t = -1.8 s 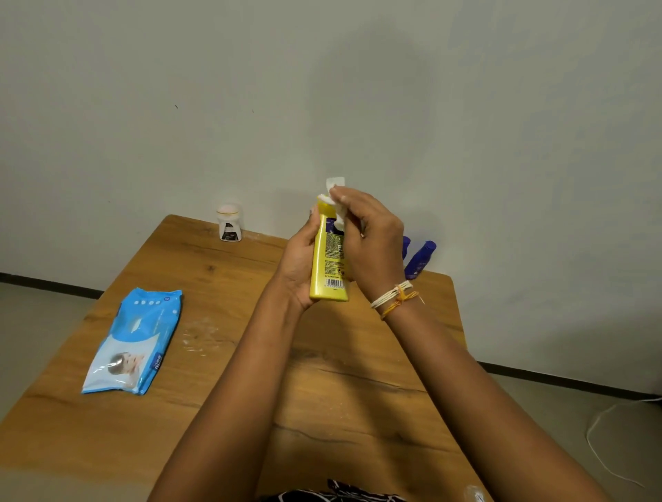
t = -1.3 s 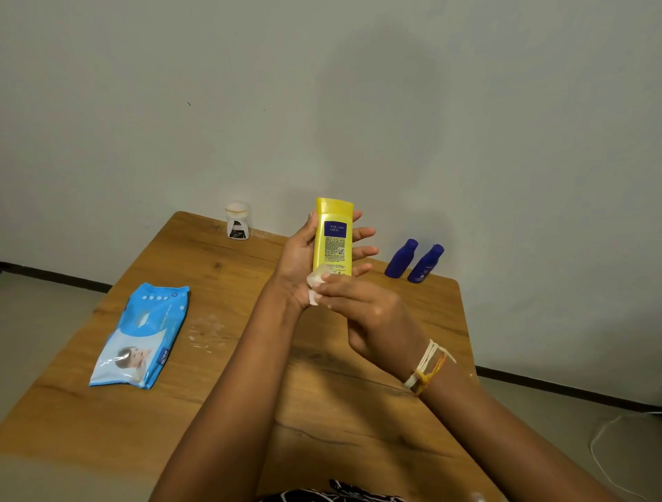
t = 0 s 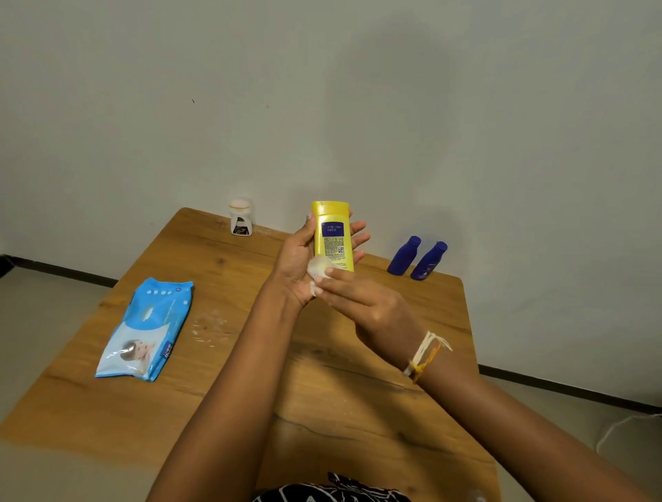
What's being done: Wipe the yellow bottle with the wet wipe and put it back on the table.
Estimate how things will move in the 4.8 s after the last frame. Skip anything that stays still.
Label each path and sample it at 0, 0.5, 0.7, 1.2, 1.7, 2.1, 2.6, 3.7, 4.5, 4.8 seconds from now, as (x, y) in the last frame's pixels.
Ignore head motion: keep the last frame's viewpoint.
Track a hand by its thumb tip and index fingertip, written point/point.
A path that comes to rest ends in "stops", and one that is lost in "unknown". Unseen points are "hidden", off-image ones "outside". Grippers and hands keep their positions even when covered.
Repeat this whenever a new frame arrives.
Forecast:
yellow lotion bottle: (333, 246) (345, 251) (336, 249) (334, 249) (333, 240) (344, 246) (334, 290) (346, 233) (338, 234) (340, 244)
white wet wipe: (320, 271) (345, 204) (346, 229) (357, 220) (365, 238) (362, 193) (328, 197) (362, 187) (359, 205) (376, 217)
left hand: (314, 215)/(351, 219) (328, 216)/(358, 219) (316, 217)/(355, 221) (317, 214)/(339, 228) (309, 203)/(338, 214) (325, 203)/(353, 208) (331, 222)/(354, 224) (356, 229)/(354, 209) (369, 235)/(337, 203) (355, 233)/(340, 202)
right hand: (345, 298)/(321, 287) (356, 234)/(350, 211) (357, 257)/(346, 230) (372, 230)/(360, 212) (381, 253)/(376, 235) (376, 192)/(375, 177) (327, 229)/(321, 212) (375, 185)/(365, 176) (357, 208)/(354, 211) (360, 219)/(358, 223)

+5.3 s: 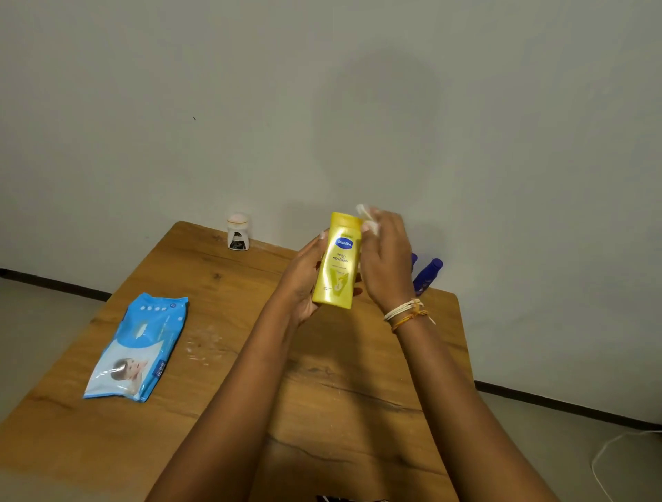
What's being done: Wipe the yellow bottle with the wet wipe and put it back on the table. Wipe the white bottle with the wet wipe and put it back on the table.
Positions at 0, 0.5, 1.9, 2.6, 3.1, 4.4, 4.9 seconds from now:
yellow lotion bottle: (339, 260) (335, 261) (308, 249) (292, 254) (291, 244) (273, 234) (273, 234)
white wet wipe: (367, 218) (322, 284) (321, 305) (319, 277) (308, 269) (282, 264) (263, 260)
left hand: (330, 235)/(346, 237) (318, 241)/(340, 241) (295, 237)/(290, 227) (278, 246)/(276, 238) (282, 234)/(282, 227) (265, 242)/(255, 238) (245, 243)/(220, 238)
right hand: (368, 221)/(365, 212) (337, 318)/(320, 292) (321, 292)/(322, 291) (323, 308)/(311, 287) (299, 253)/(299, 257) (281, 250)/(289, 251) (267, 252)/(265, 252)

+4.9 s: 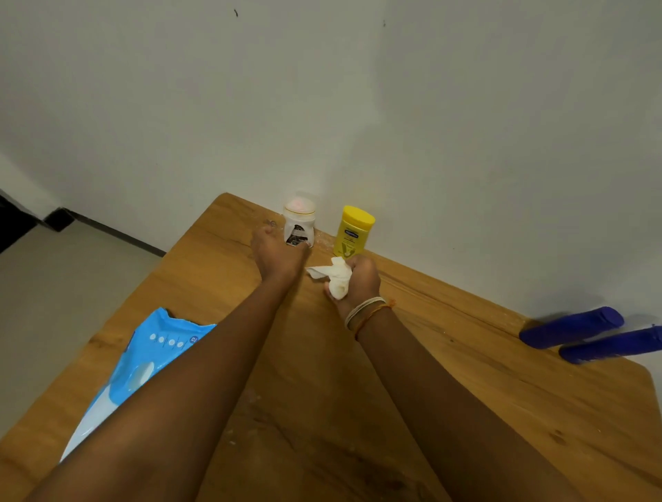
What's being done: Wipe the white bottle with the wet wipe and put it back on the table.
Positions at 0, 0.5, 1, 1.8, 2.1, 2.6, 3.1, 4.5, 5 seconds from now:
white bottle with black label: (299, 223) (297, 218) (339, 347) hidden hidden hidden hidden hidden hidden
white wet wipe: (334, 276) (342, 303) (385, 376) hidden hidden hidden hidden hidden hidden
left hand: (308, 242)/(274, 229) (317, 228)/(294, 223) (384, 345)/(352, 346) unknown
right hand: (341, 265)/(337, 263) (346, 296)/(339, 293) (385, 366)/(369, 344) unknown

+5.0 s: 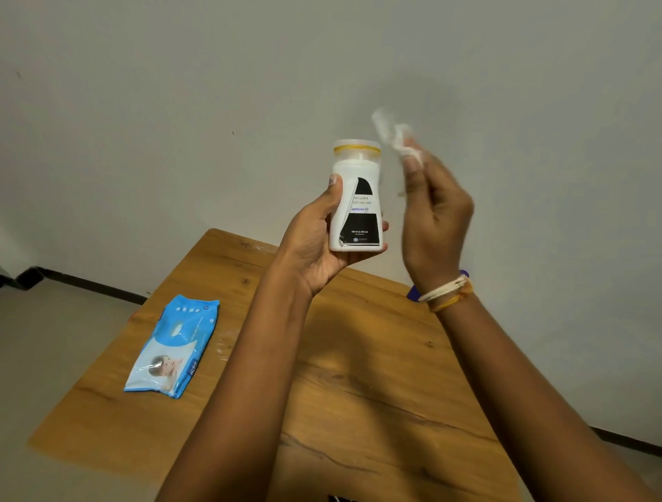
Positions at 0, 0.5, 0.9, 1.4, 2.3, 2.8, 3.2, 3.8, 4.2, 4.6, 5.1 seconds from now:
white bottle with black label: (356, 197) (345, 197) (355, 206) (345, 201) (328, 210) (323, 215) (336, 215) (330, 213) (321, 213) (337, 219) (327, 217)
white wet wipe: (398, 140) (355, 256) (373, 155) (394, 193) (372, 186) (313, 199) (348, 181) (341, 235) (311, 205) (366, 174) (341, 233)
left hand: (341, 181)/(366, 194) (328, 179)/(357, 194) (338, 189)/(362, 194) (326, 189)/(345, 192) (323, 176)/(349, 194) (318, 189)/(341, 197) (329, 183)/(356, 197) (312, 187)/(351, 201) (314, 193)/(350, 196) (321, 190)/(357, 198) (312, 195)/(355, 200)
right hand: (412, 160)/(409, 142) (369, 280)/(362, 257) (384, 178)/(382, 151) (425, 201)/(409, 191) (384, 199)/(382, 186) (343, 259)/(318, 209) (391, 215)/(372, 183) (380, 240)/(355, 220) (345, 248)/(328, 208) (407, 198)/(389, 173) (358, 267)/(354, 227)

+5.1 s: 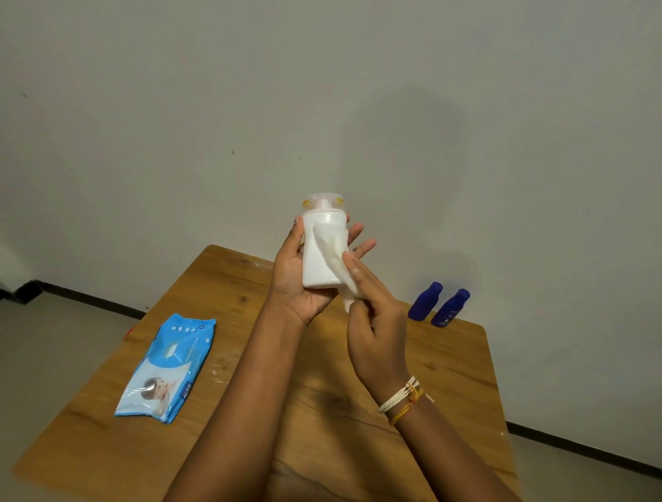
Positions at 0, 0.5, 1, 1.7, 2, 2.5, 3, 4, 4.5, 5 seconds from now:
white bottle with black label: (324, 241) (315, 240) (326, 242) (349, 254) (341, 255) (346, 254) (338, 256) (328, 246) (328, 249) (366, 255)
white wet wipe: (337, 259) (344, 242) (362, 222) (371, 185) (342, 212) (391, 197) (353, 219) (376, 238) (338, 238) (392, 219)
left hand: (308, 219)/(352, 223) (300, 221)/(344, 228) (306, 222)/(341, 230) (363, 257)/(343, 220) (369, 258)/(340, 221) (375, 259)/(339, 222) (368, 258)/(331, 224) (355, 247)/(316, 220) (351, 252)/(324, 230) (395, 260)/(361, 229)
right hand: (354, 294)/(350, 253) (347, 289)/(351, 249) (374, 268)/(374, 232) (399, 201)/(382, 178) (363, 231)/(351, 206) (393, 207)/(389, 202) (362, 235)/(369, 219) (378, 245)/(378, 229) (370, 273)/(345, 235) (397, 260)/(382, 229)

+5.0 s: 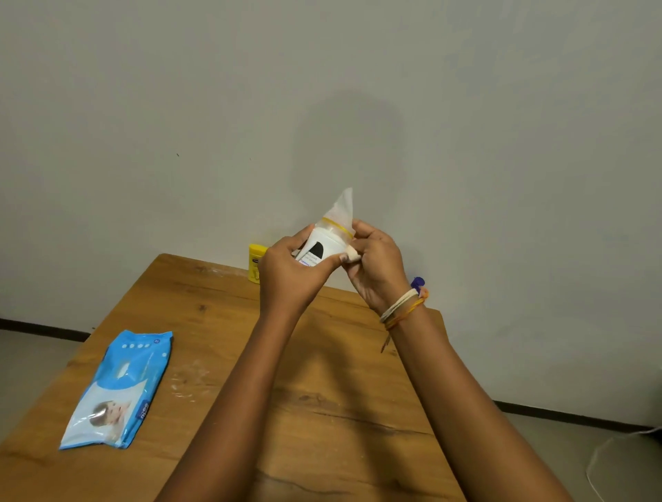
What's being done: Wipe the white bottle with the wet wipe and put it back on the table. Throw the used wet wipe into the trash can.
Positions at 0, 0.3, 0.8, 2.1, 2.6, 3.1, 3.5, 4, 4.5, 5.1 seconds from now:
white bottle with black label: (320, 250) (340, 258) (351, 278) (330, 289) (325, 288) (317, 295) (298, 277) (270, 259) (227, 259) (227, 259)
white wet wipe: (342, 214) (376, 251) (377, 233) (319, 277) (347, 274) (336, 300) (328, 290) (284, 295) (223, 285) hidden
left hand: (346, 253)/(313, 226) (364, 266)/(333, 230) (361, 254)/(361, 257) (348, 276)/(351, 273) (332, 284)/(346, 277) (304, 280)/(318, 285) (313, 263)/(296, 264) (267, 275)/(262, 256) (216, 268)/(217, 254) (217, 268)/(218, 256)
right hand: (350, 253)/(334, 224) (377, 272)/(366, 244) (398, 241)/(371, 223) (349, 303)/(325, 265) (377, 311)/(357, 266) (363, 316)/(341, 289) (318, 293)/(315, 286) (281, 280)/(278, 275) (231, 272)/(232, 265) (232, 267)/(234, 264)

